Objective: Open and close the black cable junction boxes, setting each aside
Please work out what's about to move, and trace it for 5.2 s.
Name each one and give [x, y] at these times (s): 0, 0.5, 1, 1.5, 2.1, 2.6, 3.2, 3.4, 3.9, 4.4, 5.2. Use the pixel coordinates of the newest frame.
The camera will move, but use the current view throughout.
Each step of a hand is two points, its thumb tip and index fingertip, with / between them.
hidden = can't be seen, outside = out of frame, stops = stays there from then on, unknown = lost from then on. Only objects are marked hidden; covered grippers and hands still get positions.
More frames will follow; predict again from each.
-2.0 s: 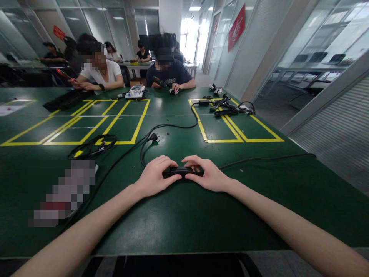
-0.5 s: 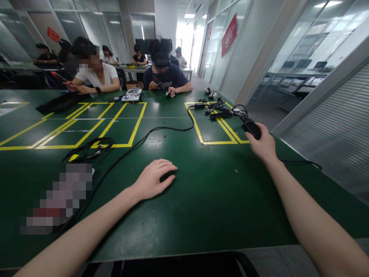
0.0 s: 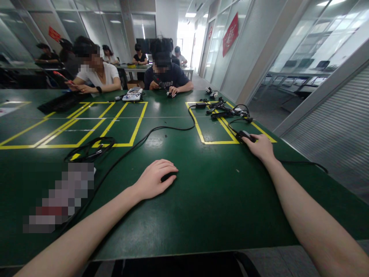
black cable junction box: [245, 137] [246, 140] [252, 138] [240, 139] [184, 181] [183, 175] [181, 175] [181, 174] [181, 184] [182, 179] [182, 179]
black junction box lid: hidden hidden hidden hidden [182, 170] [180, 161] stops
left hand: [175, 176]/[180, 174] [175, 177]/[179, 174] [176, 177]/[180, 176] [176, 178]/[180, 176] [179, 187]/[178, 177] [176, 179]/[178, 167] [172, 171]/[171, 173] [171, 168]/[171, 172] [168, 182]/[168, 183] [171, 178]/[170, 182] [176, 181]/[169, 185]
right hand: [243, 138]/[247, 136] [249, 136]/[255, 134] [247, 137]/[253, 135] [233, 141]/[237, 141] [182, 186]/[178, 179] [183, 179]/[178, 169] [182, 175]/[181, 164] [192, 172]/[192, 170] [194, 183]/[195, 182] [196, 178]/[194, 179] [189, 164]/[187, 162]

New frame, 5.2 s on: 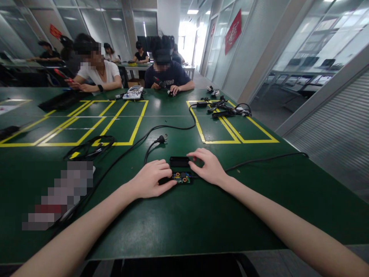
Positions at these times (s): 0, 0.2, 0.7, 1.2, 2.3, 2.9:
black cable junction box: [182, 178] [181, 179] [182, 179] [181, 178] [181, 177] [224, 129]
black junction box lid: [180, 162] [179, 162] [181, 167] [181, 176] [181, 175] hidden
left hand: [175, 181]/[169, 184] [170, 167]/[169, 169] [171, 168]/[173, 166] [174, 185]/[171, 177] [180, 183]/[179, 172] [167, 166]/[173, 150]
right hand: [189, 164]/[188, 162] [185, 165]/[185, 159] [186, 170]/[183, 165] [188, 183]/[186, 177] [184, 182]/[181, 176] [226, 133]/[233, 135]

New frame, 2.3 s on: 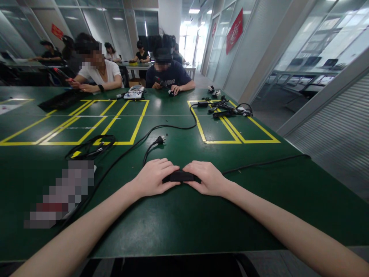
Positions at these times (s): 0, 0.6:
black cable junction box: [182, 177] [225, 129]
left hand: [181, 183]/[180, 171] [167, 165]/[174, 149]
right hand: [185, 181]/[182, 175] [227, 133]/[234, 135]

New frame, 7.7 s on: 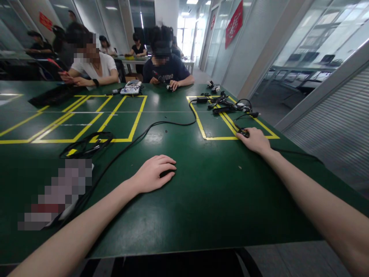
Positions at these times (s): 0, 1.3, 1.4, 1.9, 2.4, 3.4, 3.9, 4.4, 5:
black cable junction box: hidden [181, 172] [179, 174] [178, 171] [178, 172] [177, 166] [180, 177] [179, 175] [179, 172]
left hand: [173, 174]/[176, 173] [174, 182]/[181, 164] [175, 182]/[182, 163] [174, 177]/[180, 159] [171, 170]/[177, 160] [168, 161]/[170, 160] [167, 175]/[172, 175] [166, 174]/[169, 175] [165, 172]/[167, 175]

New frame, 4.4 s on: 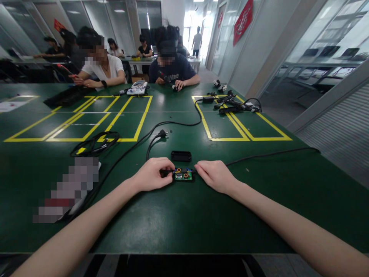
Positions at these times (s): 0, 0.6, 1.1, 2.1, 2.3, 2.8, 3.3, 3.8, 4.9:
black junction box lid: [181, 155] [181, 155] [181, 155] [183, 160] [183, 161] [182, 165] [183, 170] stops
left hand: [170, 174]/[173, 175] [169, 172]/[172, 175] [169, 172]/[174, 175] [178, 181]/[183, 151] [178, 181]/[182, 154] [178, 181]/[180, 160] [179, 181]/[179, 170] [179, 179]/[182, 168] [185, 179]/[183, 171]
right hand: [194, 166]/[200, 176] [193, 166]/[197, 172] [192, 162]/[184, 155] [191, 165]/[186, 156] [191, 165]/[186, 156] [193, 166]/[188, 165] [192, 178]/[186, 170] [189, 179]/[180, 167] [184, 180]/[184, 171]

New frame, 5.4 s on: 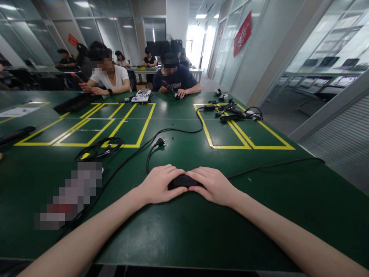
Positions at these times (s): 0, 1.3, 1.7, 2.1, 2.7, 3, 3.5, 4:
black cable junction box: [183, 182] [185, 180] [188, 179] [188, 181] [188, 178] [187, 180] [193, 182] [284, 121]
black junction box lid: [183, 179] [186, 178] [188, 177] [188, 178] [188, 176] [187, 178] [193, 179] [284, 121]
left hand: [187, 188]/[185, 177] [186, 185]/[182, 178] [186, 180]/[181, 177] [186, 182]/[181, 178] [186, 185]/[186, 169] [189, 188]/[183, 174] [188, 188]/[190, 173] [183, 184]/[189, 176]
right hand: [188, 189]/[183, 177] [193, 175]/[188, 176] [209, 168]/[206, 180] [201, 179]/[201, 178] [188, 185]/[185, 171] [192, 186]/[184, 174] [197, 185]/[195, 181] [283, 120]/[286, 127]

